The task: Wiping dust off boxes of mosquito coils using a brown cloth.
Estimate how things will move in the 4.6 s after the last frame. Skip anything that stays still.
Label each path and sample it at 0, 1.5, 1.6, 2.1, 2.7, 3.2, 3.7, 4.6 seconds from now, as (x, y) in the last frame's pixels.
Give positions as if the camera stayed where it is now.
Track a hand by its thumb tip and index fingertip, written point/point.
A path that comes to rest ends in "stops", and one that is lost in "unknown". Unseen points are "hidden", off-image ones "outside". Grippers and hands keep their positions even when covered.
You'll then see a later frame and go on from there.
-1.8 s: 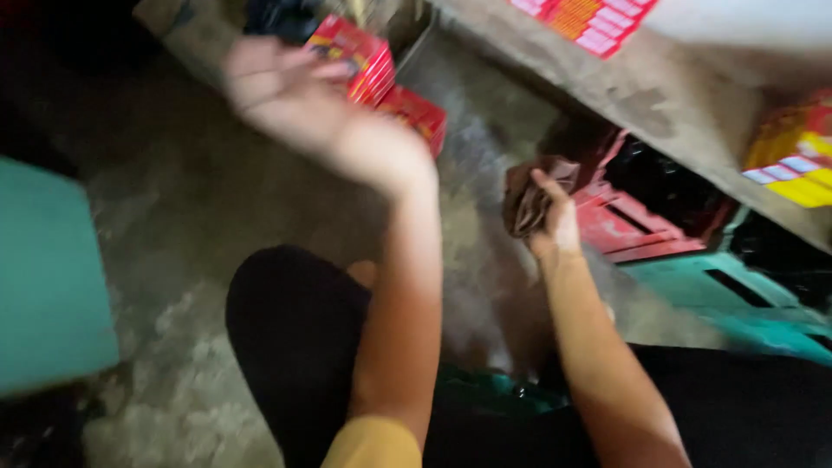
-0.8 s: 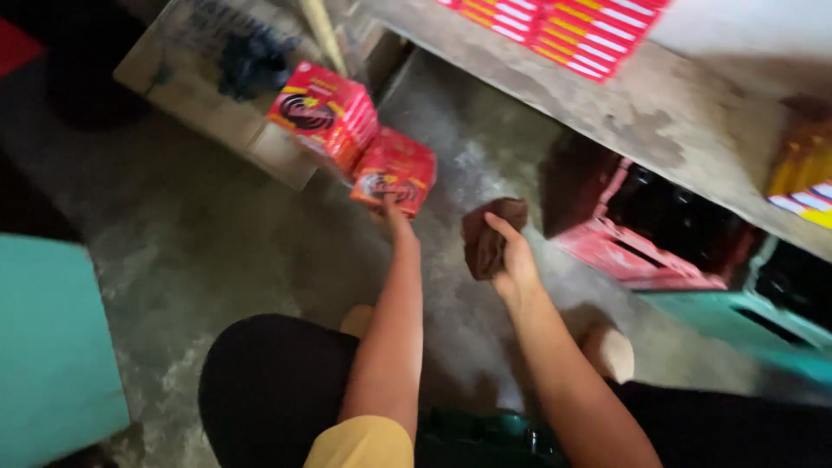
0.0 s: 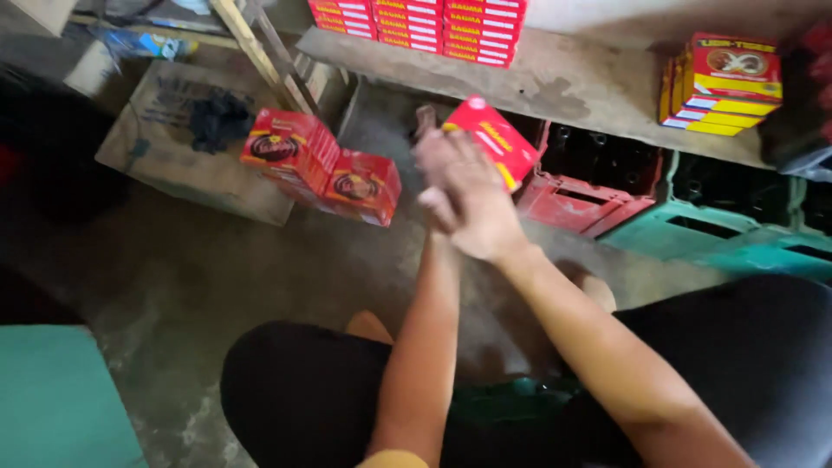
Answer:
brown cloth: (432, 146) (428, 160) (414, 167) (438, 167) (410, 192) (426, 168) (441, 149) (433, 144)
red mosquito coil box: (489, 148) (444, 141) (444, 147) (442, 148) (462, 141) (467, 146) (466, 108) (460, 105)
left hand: (437, 178)/(451, 137) (399, 161)/(441, 153) (392, 170)/(433, 151) (358, 167)/(411, 136) (375, 135)/(409, 142) (418, 161)/(432, 150) (410, 129)/(432, 101) (423, 125)/(437, 98)
right hand: (434, 194)/(442, 145) (436, 189)/(440, 149) (427, 200)/(424, 158) (443, 196)/(441, 155) (426, 224)/(417, 181) (427, 189)/(433, 145) (538, 172)/(575, 81) (699, 184)/(731, 131)

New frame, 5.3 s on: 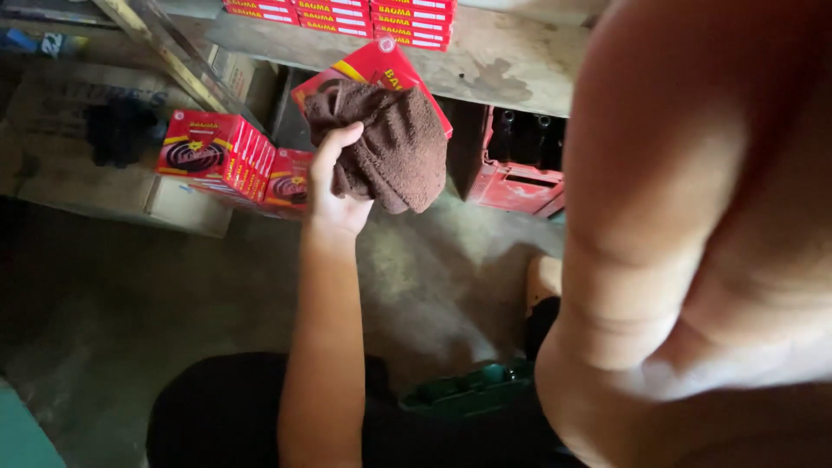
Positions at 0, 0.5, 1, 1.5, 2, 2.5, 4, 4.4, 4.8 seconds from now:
brown cloth: (381, 143) (365, 140) (331, 149) (356, 178) (365, 154) (389, 134) (385, 155) (350, 176) (405, 160)
red mosquito coil box: (372, 101) (356, 96) (343, 124) (391, 163) (412, 156) (414, 151) (414, 184) (393, 177) (376, 174)
left hand: (348, 130)/(360, 103) (337, 121)/(354, 95) (277, 138)/(330, 108) (333, 163)/(365, 136) (358, 161)/(389, 140) (353, 156)/(391, 132) (338, 163)/(396, 135) (349, 165)/(370, 134) (359, 160)/(395, 142)
right hand: (401, 174)/(423, 90) (353, 197)/(364, 113) (329, 184)/(318, 125) (362, 186)/(367, 138) (373, 177)/(383, 126) (388, 166)/(387, 124) (387, 167)/(385, 128) (353, 208)/(372, 135) (411, 170)/(423, 126)

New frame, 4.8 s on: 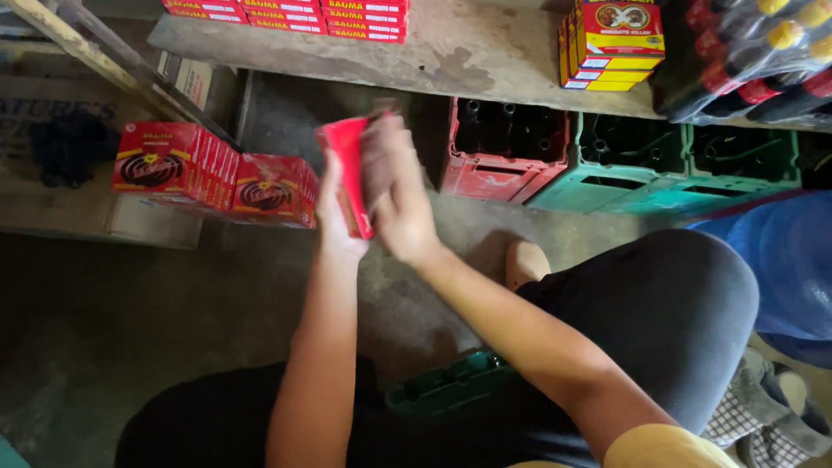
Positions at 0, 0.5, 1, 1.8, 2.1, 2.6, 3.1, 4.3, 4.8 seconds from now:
brown cloth: (378, 153) (408, 163) (411, 127) (403, 132) (409, 139) (368, 127) (342, 148) (454, 161) (443, 151)
red mosquito coil box: (351, 169) (359, 168) (379, 164) (346, 106) (365, 102) (395, 111) (367, 89) (386, 100) (378, 72)
left hand: (332, 157)/(369, 134) (320, 157)/(351, 132) (314, 135)/(356, 125) (347, 125)/(360, 115) (374, 129)/(372, 114) (373, 152)/(373, 129) (366, 132)/(357, 98) (347, 142)/(322, 90) (353, 123)/(351, 105)
right hand: (385, 164)/(394, 116) (406, 145)/(397, 126) (407, 108)/(398, 93) (411, 110)/(408, 92) (412, 129)/(408, 112) (381, 124)/(375, 102) (362, 166)/(373, 83) (463, 81)/(427, 72) (437, 100)/(425, 77)

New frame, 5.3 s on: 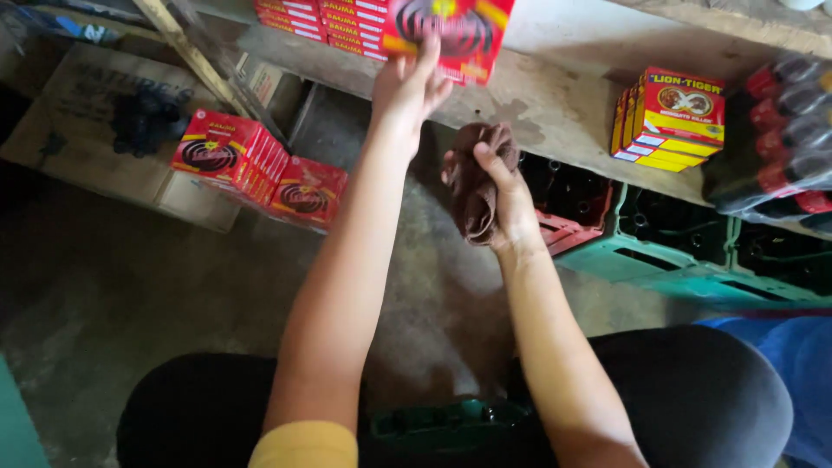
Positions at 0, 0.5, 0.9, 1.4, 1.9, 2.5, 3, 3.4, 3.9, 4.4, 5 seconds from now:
brown cloth: (478, 179) (460, 193) (431, 205) (408, 258) (396, 257) (398, 156) (416, 143) (411, 140) (414, 122) (429, 121) (429, 120)
red mosquito coil box: (307, 191) (307, 191) (307, 191) (307, 191) (297, 207) (373, 181) (374, 186) (363, 180) (365, 176) (355, 170) (401, 159)
left hand: (432, 39)/(432, 51) outside (387, 57)/(370, 56) (323, 216)/(298, 230) (320, 221)/(310, 214) (378, 179)/(390, 175) (384, 158)/(432, 152) (368, 160)/(424, 159) (371, 150)/(435, 147) (341, 144)/(402, 138) (391, 127)/(389, 121)
right hand: (480, 148)/(473, 134) (456, 156)/(435, 148) (434, 170)/(421, 158) (412, 230)/(376, 228) (403, 234)/(364, 233) (395, 176)/(416, 129) (412, 167)/(424, 126) (408, 165)/(417, 124) (417, 157)/(428, 113) (437, 148)/(448, 109) (478, 143)/(443, 129)

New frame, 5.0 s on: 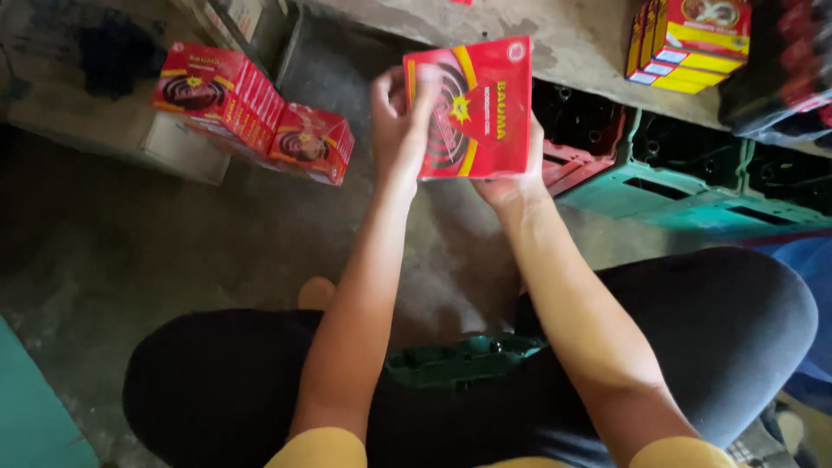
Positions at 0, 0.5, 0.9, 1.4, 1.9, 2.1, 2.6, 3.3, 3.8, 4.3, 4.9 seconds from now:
brown cloth: (476, 62) (481, 60) (486, 58) (428, 74) (480, 50) (402, 66) (412, 75) (524, 76) (442, 75) (462, 76) (379, 100)
red mosquito coil box: (468, 109) (478, 107) (454, 93) (442, 139) (443, 127) (429, 108) (429, 108) (450, 88) (371, 71) (391, 77) (377, 57)
left hand: (423, 73)/(413, 67) (468, 80)/(407, 32) (435, 84)/(425, 56) (434, 111)/(448, 92) (405, 87)/(465, 74) (358, 100)/(419, 70) (379, 107)/(415, 85) (375, 71)/(419, 58) (348, 70)/(368, 57) (366, 74)/(388, 63) (369, 67)/(390, 48)
right hand: (518, 89)/(478, 73) (537, 83)/(493, 62) (451, 103)/(462, 55) (433, 108)/(422, 76) (463, 87)/(480, 39) (413, 130)/(424, 70) (417, 135)/(427, 77) (525, 55)/(502, 33) (456, 84)/(436, 67) (468, 78)/(465, 40) (404, 138)/(392, 95)

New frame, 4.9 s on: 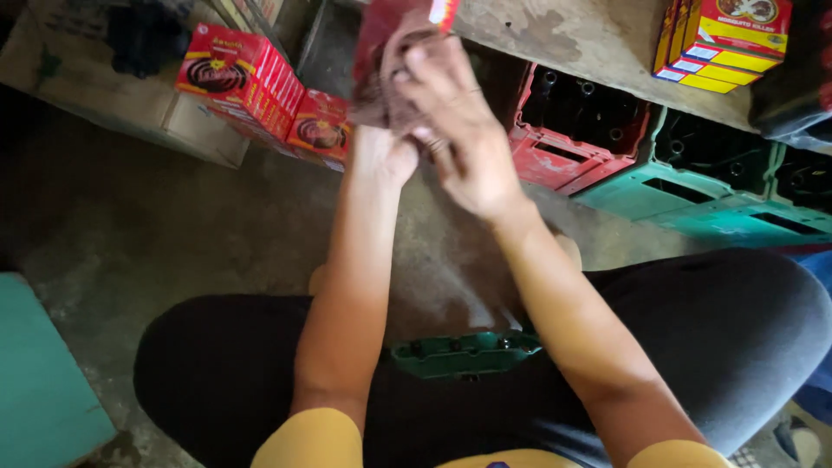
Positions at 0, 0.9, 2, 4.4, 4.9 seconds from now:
brown cloth: (397, 81) (523, 63) (463, 62) (514, 86) (461, 86)
red mosquito coil box: (397, 39) (426, 47) (428, 67) hidden hidden
left hand: (389, 49)/(411, 30) (413, 55)/(426, 51) (428, 69)/(431, 30) unknown
right hand: (420, 121)/(410, 75) (545, 44)/(540, 15) (501, 60)/(501, 18) (556, 74)/(529, 44) (490, 79)/(464, 76)

